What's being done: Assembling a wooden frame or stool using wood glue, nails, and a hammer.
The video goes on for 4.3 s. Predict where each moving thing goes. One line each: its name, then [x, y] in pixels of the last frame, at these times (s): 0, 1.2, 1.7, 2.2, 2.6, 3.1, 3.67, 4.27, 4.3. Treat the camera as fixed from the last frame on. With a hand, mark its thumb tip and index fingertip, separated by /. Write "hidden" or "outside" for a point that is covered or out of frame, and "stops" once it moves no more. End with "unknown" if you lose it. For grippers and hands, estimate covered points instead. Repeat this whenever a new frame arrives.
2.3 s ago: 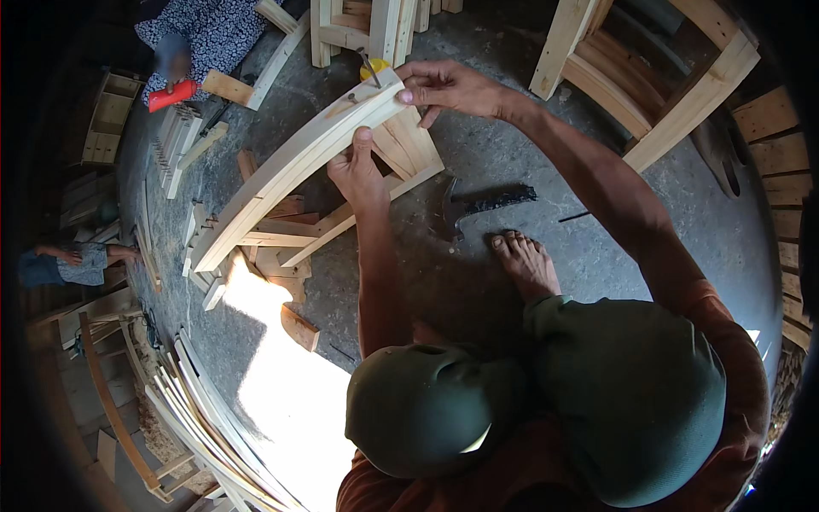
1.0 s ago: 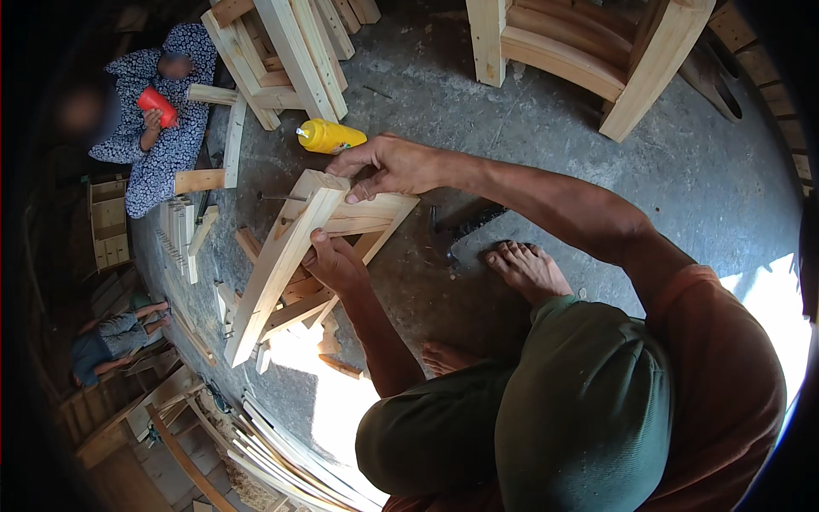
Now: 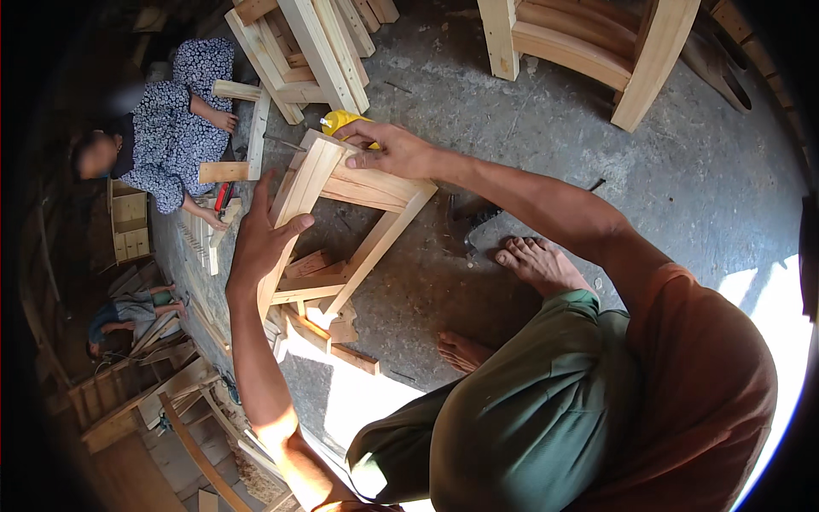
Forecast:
curved wooden rail with nails: [294, 207] [294, 205] [269, 225] [286, 221] [285, 224] [283, 228] [285, 233] [292, 228] [293, 229]
claw hammer with black handle: [471, 218] [471, 218] [471, 218] [471, 218] [471, 218] [471, 218] [477, 191] [483, 157] [472, 140]
left hand: [311, 214]/[279, 176] [312, 202]/[302, 168] [299, 202]/[280, 158] [312, 204]/[289, 161] [310, 207]/[288, 163] [312, 205]/[290, 162] [316, 204]/[300, 159] [324, 196]/[307, 152] [325, 197]/[307, 152]
right hand: [344, 171]/[332, 141] [337, 198]/[338, 132] [336, 200]/[339, 130] [332, 202]/[337, 132] [332, 202]/[338, 131] [329, 195]/[336, 131] [345, 183]/[353, 128] [506, 183]/[500, 158] [503, 162]/[499, 136]

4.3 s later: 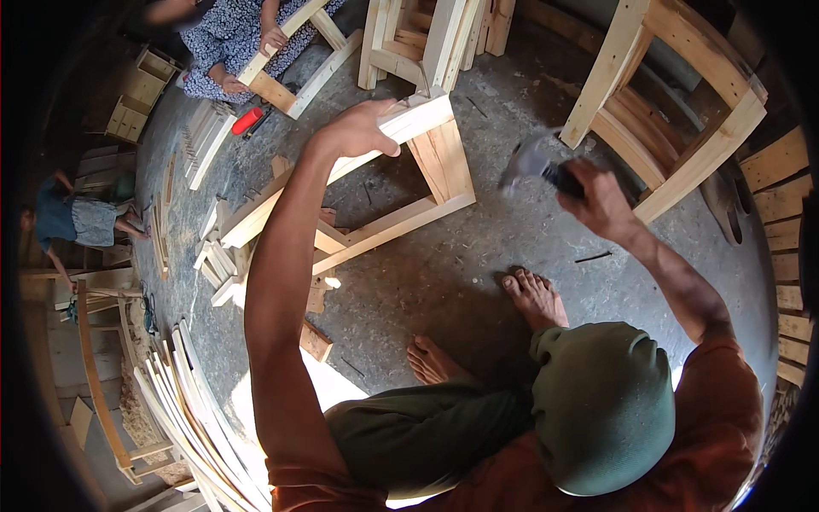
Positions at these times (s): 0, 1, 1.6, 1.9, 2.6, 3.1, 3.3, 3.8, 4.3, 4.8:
curved wooden rail with nails: [340, 166] [347, 173] [341, 176] [311, 185] [337, 165] [336, 161] [339, 160] [338, 157] [333, 162] [327, 165]
wooden frame with two crosspieces: [390, 227] [390, 228] [390, 228] [401, 219] [387, 227] [388, 226] [387, 225] [387, 225] [370, 236] [374, 234]
claw hammer with black handle: [548, 170] [470, 21] [487, 59] [459, 82] [466, 91] [466, 89] [465, 88] [464, 86] [464, 81] [464, 79]
left hand: [392, 153]/[392, 109] [403, 162]/[396, 110] [401, 160]/[393, 108] [389, 120]/[362, 113] [409, 143]/[407, 134] [408, 141]/[399, 130] [409, 140]/[397, 125] [408, 140]/[396, 125] [366, 154]/[353, 137] [270, 237]/[265, 230]
right hand: [562, 198]/[567, 178] [484, 47]/[483, 21] [452, 85]/[463, 71] [438, 111]/[444, 99] [435, 106]/[442, 94] [435, 103]/[441, 93] [436, 104]/[440, 91] [434, 102]/[437, 90] [439, 101]/[441, 91] [442, 101]/[446, 93]

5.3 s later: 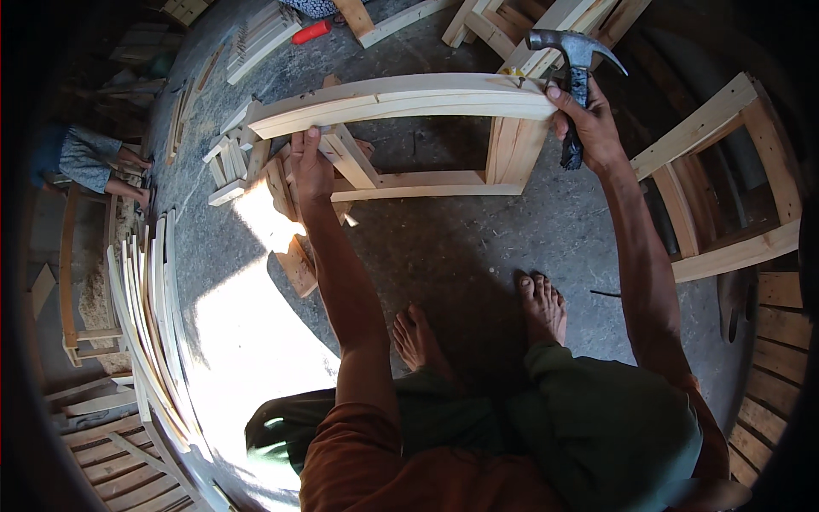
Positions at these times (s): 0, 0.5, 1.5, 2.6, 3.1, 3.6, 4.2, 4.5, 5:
curved wooden rail with nails: [398, 97] [395, 94] [397, 101] [401, 103] [414, 103] [383, 112] [387, 110] [390, 108] [379, 112]
wooden frame with two crosspieces: [420, 184] [419, 185] [419, 186] [426, 186] [444, 186] [448, 185] [443, 185] [444, 186] [467, 187]
claw hammer with black handle: [577, 81] [580, 81] [577, 81] [573, 83] [571, 84] [571, 85] [611, 86] [614, 81] [604, 157]
left hand: [312, 129]/[308, 110] [304, 124]/[300, 103] [304, 135]/[303, 120] [295, 140]/[301, 121] [463, 79]/[429, 19] [514, 130]/[519, 87] [513, 125]/[519, 80] [511, 130]/[520, 90] [504, 126]/[505, 83]
right hand: [550, 89]/[554, 84] [552, 89]/[555, 82] [548, 89]/[552, 83] [544, 91]/[550, 87] [542, 93]/[550, 87] [542, 95]/[549, 89] [601, 85]/[600, 102] [605, 98]/[618, 96] [605, 142]/[592, 158]

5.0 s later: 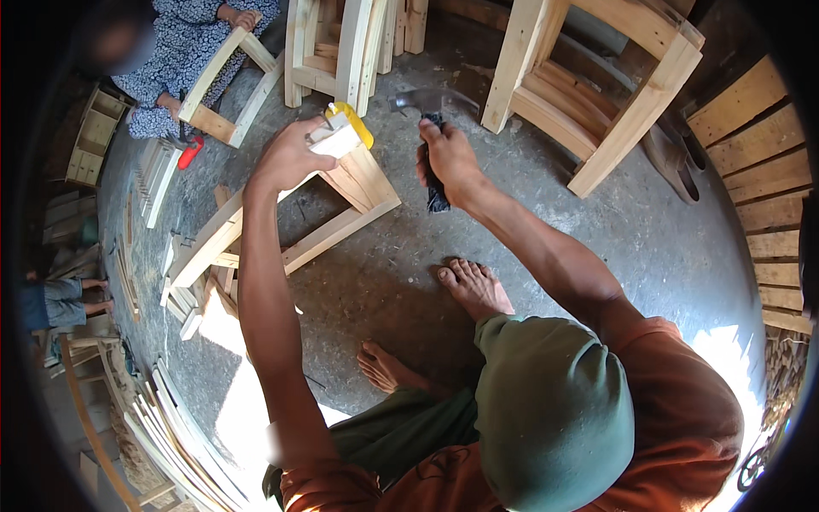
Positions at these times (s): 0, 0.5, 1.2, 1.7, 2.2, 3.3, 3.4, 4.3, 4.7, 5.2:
wooden frame with two crosspieces: [335, 230] [332, 232] [328, 235] [324, 238] stops
claw hammer with black handle: [433, 131] [417, 148] [418, 148] [348, 78] [345, 72] [352, 95] [353, 97] [345, 106] [342, 110] [390, 110]
right hand: [423, 118]/[424, 138] [412, 140]/[419, 160] [404, 146]/[414, 165] [348, 88]/[368, 69] [356, 99]/[372, 80] [345, 71]/[360, 51] [365, 113]/[380, 98] [360, 102]/[372, 86] [352, 120]/[367, 98] [335, 59]/[357, 40]

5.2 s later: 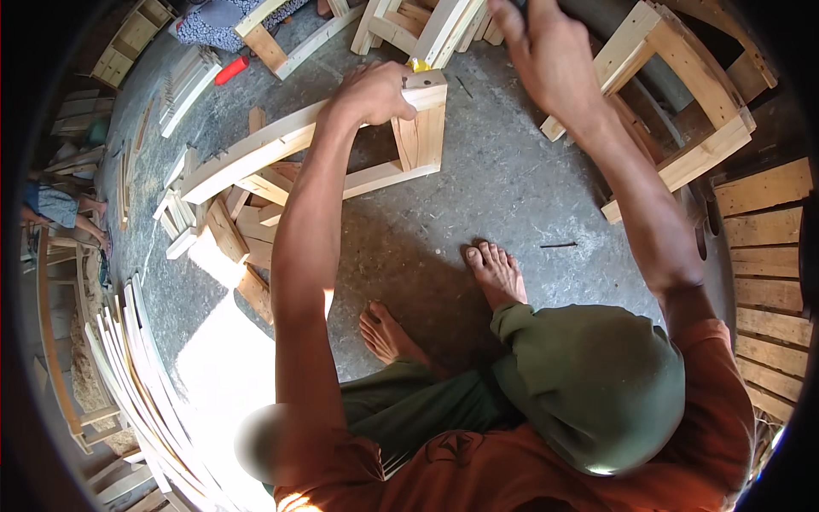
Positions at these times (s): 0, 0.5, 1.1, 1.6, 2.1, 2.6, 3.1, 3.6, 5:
curved wooden rail with nails: [301, 128] [267, 135] [280, 130] [279, 132] [280, 132] [279, 126] [279, 128] [312, 106] [376, 108]
wooden frame with two crosspieces: [369, 179] [356, 181] [353, 181] [352, 182] [355, 181] [353, 177] [353, 176] [340, 177] [383, 189]
claw hammer with black handle: [494, 83] [517, 98] [423, 38] hidden hidden hidden hidden [519, 119] [429, 246]
left hand: [404, 112]/[399, 77] [376, 115]/[379, 71] [384, 116]/[363, 82] [383, 113]/[365, 85] [385, 114]/[365, 83] [379, 110]/[357, 82] [375, 110]/[353, 79] [282, 150]/[272, 110] [297, 169]/[279, 137]
right hand: [489, 16]/[504, 10] [502, 99]/[518, 110] [432, 50]/[451, 41] [434, 6]/outside [424, 3]/outside outside [455, 16]/[472, 7] [505, 127]/[522, 138] [387, 173]/[390, 133]

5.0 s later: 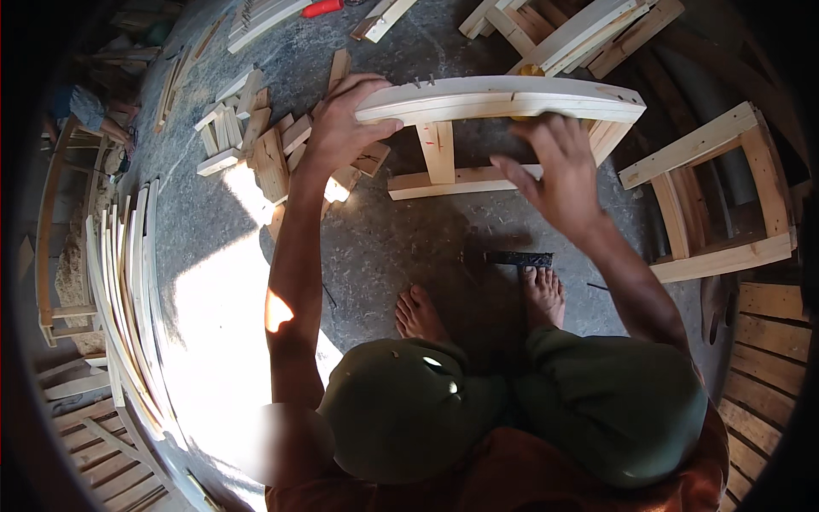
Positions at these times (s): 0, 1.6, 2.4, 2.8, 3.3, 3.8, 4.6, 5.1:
curved wooden rail with nails: [502, 97] [491, 92] [498, 97] [497, 103] [500, 110] [496, 102] [465, 178] [451, 153]
wooden frame with two crosspieces: [480, 179] [492, 180] [495, 181] [499, 179] [498, 181] [498, 180] [444, 149] [456, 133]
left hand: [397, 125]/[388, 85] [455, 127]/[443, 110] [454, 128]/[440, 109] [454, 139]/[437, 118] [451, 138]/[435, 121] [452, 137]/[435, 121] [421, 219]/[393, 174] [448, 209]/[424, 135]
right hand: [500, 166]/[518, 129] [436, 117]/[440, 76] [433, 118]/[441, 79] [435, 132]/[433, 89] [432, 135]/[424, 88] [433, 137]/[426, 86] [474, 172]/[477, 144] [461, 150]/[464, 133]

